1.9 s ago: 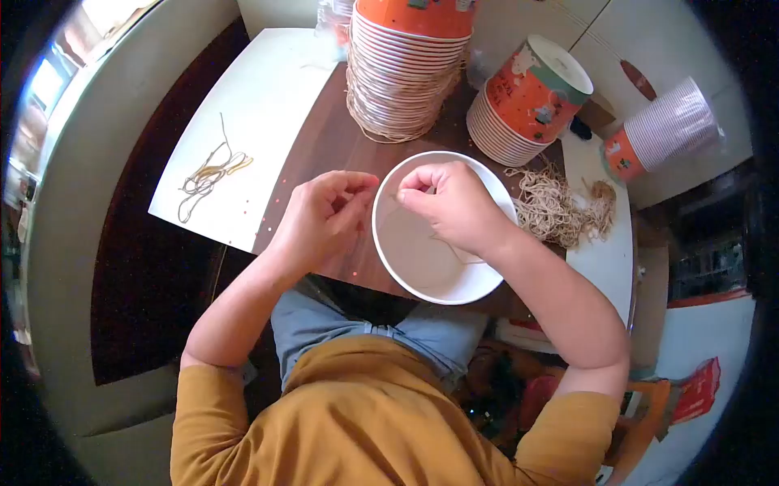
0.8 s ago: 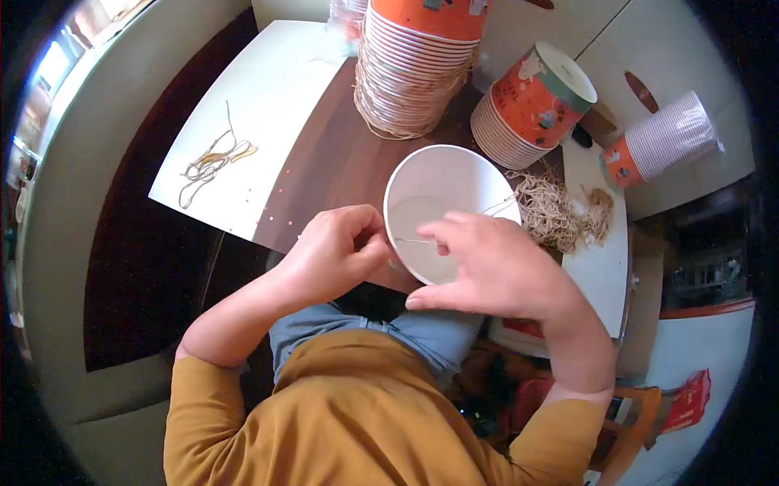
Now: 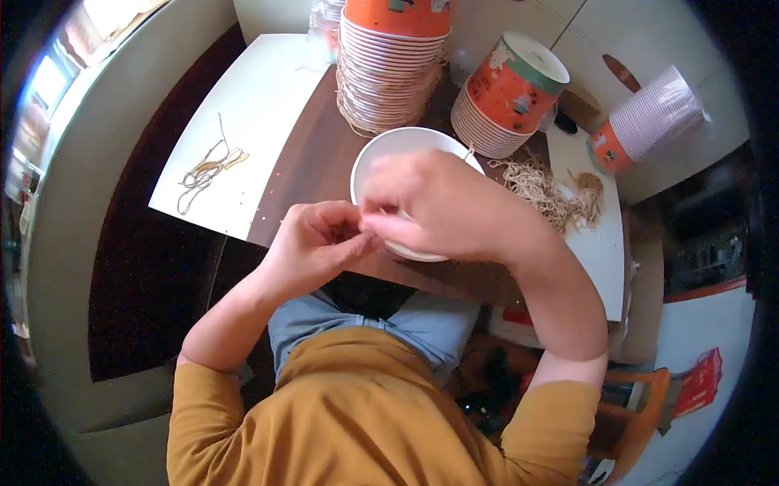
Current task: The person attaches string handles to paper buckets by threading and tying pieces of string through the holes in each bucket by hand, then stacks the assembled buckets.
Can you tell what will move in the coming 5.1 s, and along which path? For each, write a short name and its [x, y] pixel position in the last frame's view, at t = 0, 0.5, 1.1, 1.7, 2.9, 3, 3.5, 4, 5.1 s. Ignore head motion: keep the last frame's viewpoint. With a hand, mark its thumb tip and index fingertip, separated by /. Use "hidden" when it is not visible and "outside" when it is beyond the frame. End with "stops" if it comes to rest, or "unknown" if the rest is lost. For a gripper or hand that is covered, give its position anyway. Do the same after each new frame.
orange paper bucket with white inside: [416, 188] [412, 199] [404, 203] [389, 209] [300, 178] [302, 174] [356, 168] [367, 167] [345, 169]
piece of tan string: [368, 231] [357, 221] [351, 236] [344, 264] [297, 235] [302, 233] [335, 231] stops
left hand: [376, 236]/[379, 226] [359, 237]/[359, 234] [350, 245]/[349, 242] [338, 263]/[338, 253] [312, 247]/[313, 244] [311, 244]/[315, 243] [334, 244]/[333, 241] stops
right hand: [374, 225]/[377, 212] [379, 241]/[381, 228] [377, 263]/[373, 250] [360, 280]/[358, 271] [328, 252]/[314, 247] [328, 253]/[313, 245] [355, 240]/[347, 228] [355, 241]/[347, 234] [352, 243]/[339, 238]

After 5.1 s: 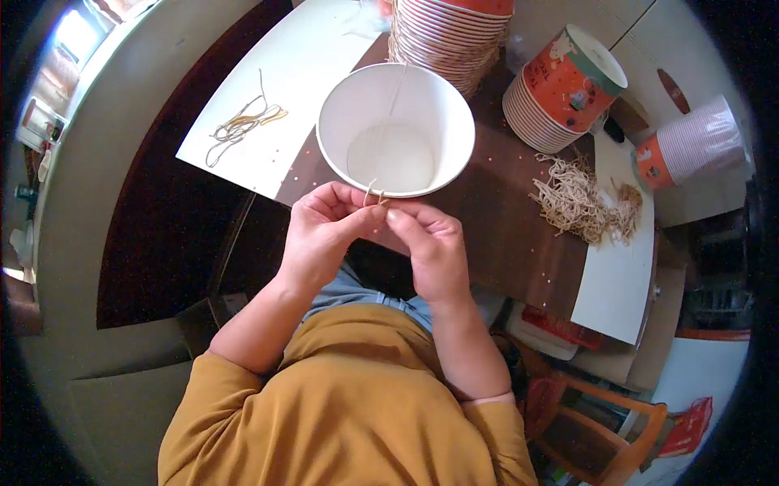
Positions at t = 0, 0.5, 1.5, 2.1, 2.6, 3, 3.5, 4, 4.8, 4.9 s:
orange paper bucket with white inside: [394, 132] [379, 132] [383, 132] [386, 135] [387, 136] [383, 134] [389, 135] [393, 141] [411, 177] [435, 166]
piece of tan string: [375, 193] [377, 192] [383, 187] [388, 189] [382, 194] [380, 204] [379, 190] [376, 180] [409, 173] [437, 182]
left hand: [374, 209]/[370, 201] [377, 211]/[375, 205] [374, 211]/[372, 203] [386, 218]/[384, 203] [379, 223]/[379, 212] [363, 220]/[361, 222] [366, 203]/[363, 199] [373, 210]/[368, 208] [355, 255]/[356, 254] [379, 276]/[375, 275]
right hand: [391, 213]/[378, 206] [403, 209]/[391, 204] [401, 206]/[389, 203] [405, 209]/[393, 209] [398, 201]/[383, 198] [401, 207]/[385, 205] [402, 221]/[422, 196] [369, 210]/[383, 194] [483, 165]/[504, 107] [483, 142]/[485, 112]

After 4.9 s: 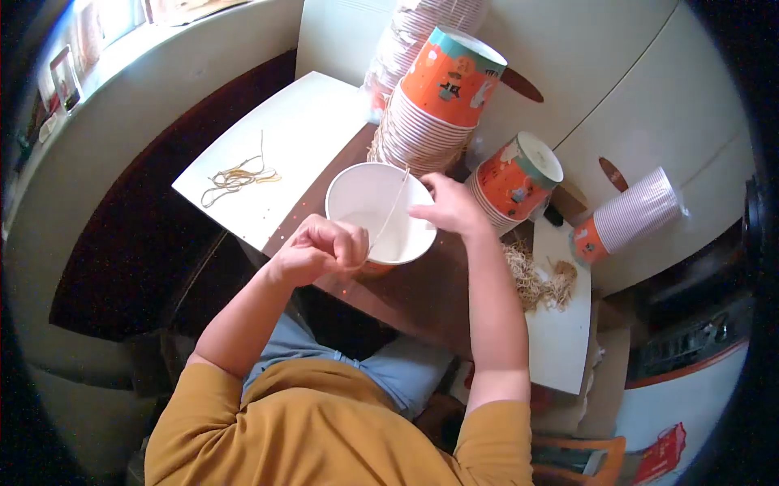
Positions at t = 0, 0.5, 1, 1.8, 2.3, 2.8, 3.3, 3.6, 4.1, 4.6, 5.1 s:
orange paper bucket with white inside: [381, 216] [448, 59] [469, 57] [452, 75] stops
orange paper bucket with white inside: [519, 176] [519, 176] [519, 176] [535, 135] [491, 205] [404, 232] [427, 224] stops
piece of tan string: hidden hidden hidden hidden hidden hidden [543, 200] [530, 197] [497, 209] [415, 216] [401, 243]
left hand: [340, 272]/[335, 274] [397, 78]/[381, 29] [469, 80]/[431, 22] [497, 198]/[476, 149] [455, 182]/[457, 174] [366, 203]/[371, 186] [482, 191]/[486, 171] [515, 208]/[513, 204] [480, 210]/[481, 204] [383, 201]/[391, 185] [380, 231]/[384, 226]
right hand: [417, 208]/[422, 187] [530, 141]/[533, 87] [483, 68]/[492, 59] [546, 130]/[559, 125] [516, 256]/[507, 244] [485, 267]/[490, 265] [563, 207]/[559, 205] [555, 200]/[548, 198] [496, 219]/[494, 202] [421, 218]/[418, 225] [409, 245]/[407, 254]

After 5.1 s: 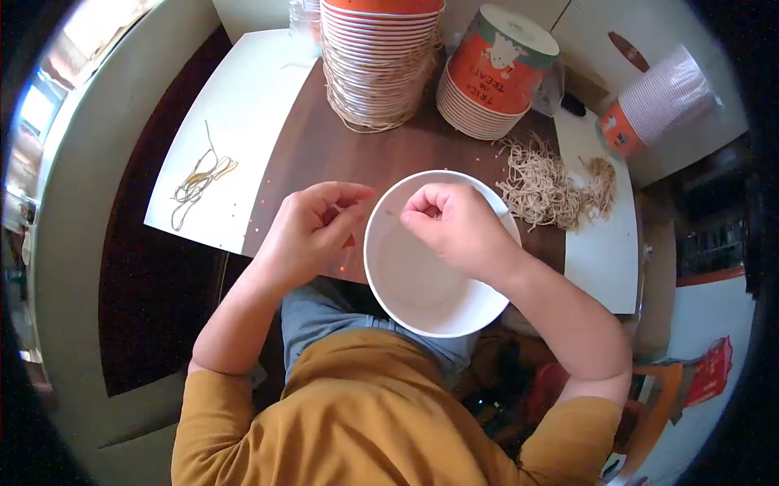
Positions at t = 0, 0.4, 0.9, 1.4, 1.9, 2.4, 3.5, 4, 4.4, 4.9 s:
orange paper bucket with white inside: [438, 255] [438, 255] [438, 255] [442, 242] [427, 201] [367, 152] [372, 174] [380, 176] [379, 180] [336, 165]
piece of tan string: [394, 215] [390, 218] [382, 216] [372, 220] [351, 214] [381, 227] [372, 280] [371, 294] [361, 278] [341, 237]
left hand: [361, 209]/[368, 196] [365, 221]/[371, 207] [362, 222]/[374, 213] [357, 220]/[358, 215] [324, 235]/[329, 236] [345, 216]/[355, 218] [358, 264]/[367, 249] [353, 261]/[363, 239] [344, 253]/[345, 238] [337, 242]/[323, 228]
right hand: [405, 215]/[407, 224] [402, 219]/[403, 227] [393, 213]/[393, 223] [379, 223]/[385, 223] [424, 286]/[428, 254] [386, 249]/[390, 245] [383, 263]/[378, 241] [384, 264]/[382, 250] [375, 267]/[375, 257] [351, 246]/[349, 230]

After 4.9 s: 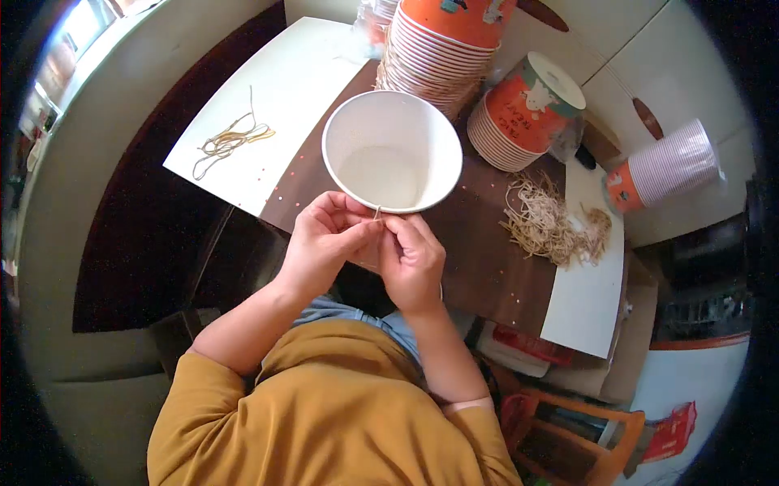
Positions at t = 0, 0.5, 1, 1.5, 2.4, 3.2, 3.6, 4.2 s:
orange paper bucket with white inside: [391, 153] [391, 150] [390, 150] [393, 155] [383, 147] [397, 149] [397, 154] [422, 161]
piece of tan string: [377, 216] [372, 209] [375, 208] [371, 209] [395, 219] [376, 215] [393, 249] [428, 280]
left hand: [375, 219]/[363, 205] [363, 215]/[353, 205] [363, 224]/[367, 209] [365, 231]/[369, 216] [370, 238]/[370, 240] [376, 253]/[380, 248] [380, 296]/[381, 294] [396, 335]/[405, 327]
right hand: [383, 227]/[385, 213] [385, 213]/[375, 205] [386, 213]/[374, 204] [389, 212]/[376, 207] [422, 197]/[417, 204] [379, 218]/[383, 200] [398, 212]/[398, 205] [402, 286]/[406, 265]

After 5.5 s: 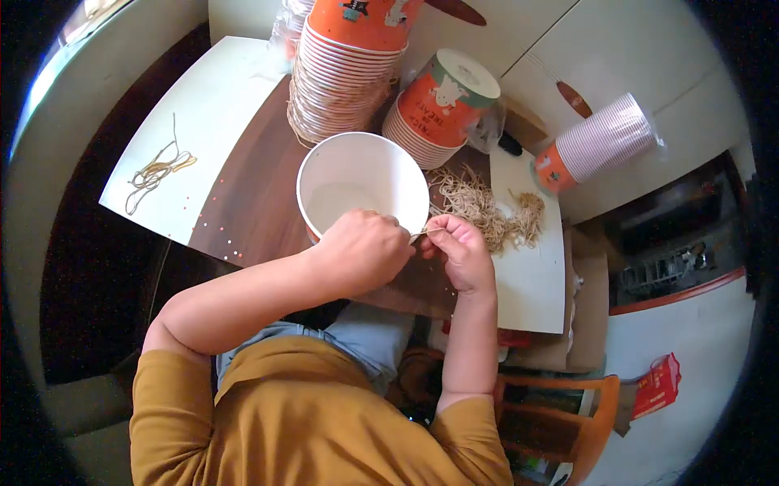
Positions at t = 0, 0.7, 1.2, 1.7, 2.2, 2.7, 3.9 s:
orange paper bucket with white inside: [362, 191] [378, 206] [378, 206] [378, 206] [378, 206] [384, 203] [365, 199]
piece of tan string: [422, 233] [370, 177] [366, 201] [358, 202] [402, 226] [377, 216] [316, 241]
left hand: [402, 259]/[391, 246] [345, 161]/[371, 132] [351, 232]/[366, 198] [345, 208]/[344, 197] [319, 164]/[327, 153] [323, 170]/[334, 160] [303, 236]/[310, 239]
right hand: [430, 225]/[424, 231] [390, 164]/[380, 167] [381, 176]/[373, 185] [365, 195]/[380, 147] [358, 178]/[361, 181] [352, 170]/[355, 177] [353, 268]/[363, 253]

